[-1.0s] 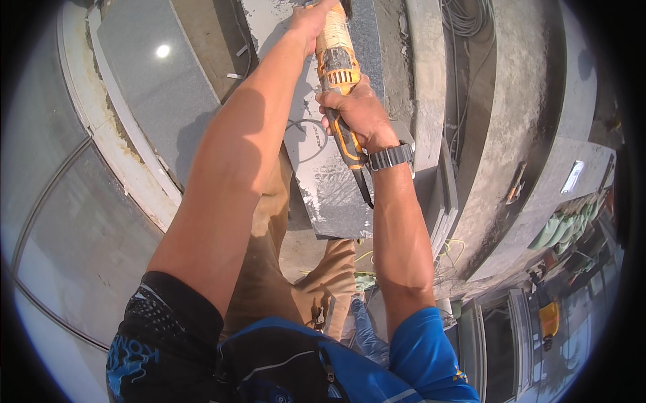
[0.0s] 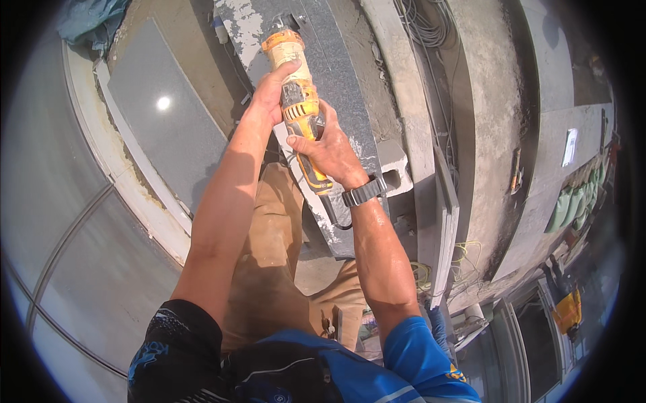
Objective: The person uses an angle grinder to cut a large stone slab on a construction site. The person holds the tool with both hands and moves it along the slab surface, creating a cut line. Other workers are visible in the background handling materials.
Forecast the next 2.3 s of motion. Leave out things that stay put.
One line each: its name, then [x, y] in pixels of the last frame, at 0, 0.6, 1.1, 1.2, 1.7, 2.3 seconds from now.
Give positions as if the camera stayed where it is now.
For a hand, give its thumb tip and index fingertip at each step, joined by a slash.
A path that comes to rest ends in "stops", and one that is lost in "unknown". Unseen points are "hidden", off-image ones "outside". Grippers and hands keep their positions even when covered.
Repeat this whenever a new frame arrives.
orange angle grinder: [299, 103] [299, 258] [314, 256] [318, 255] [283, 277] [269, 283]
left hand: [297, 62]/[304, 70] [285, 246]/[305, 230] [302, 258]/[321, 234] [290, 257]/[312, 231] [242, 290]/[278, 251] [215, 313]/[268, 260]
right hand: [295, 141]/[324, 110] [418, 291]/[422, 285] [399, 295]/[401, 289] [412, 299]/[415, 293] unknown

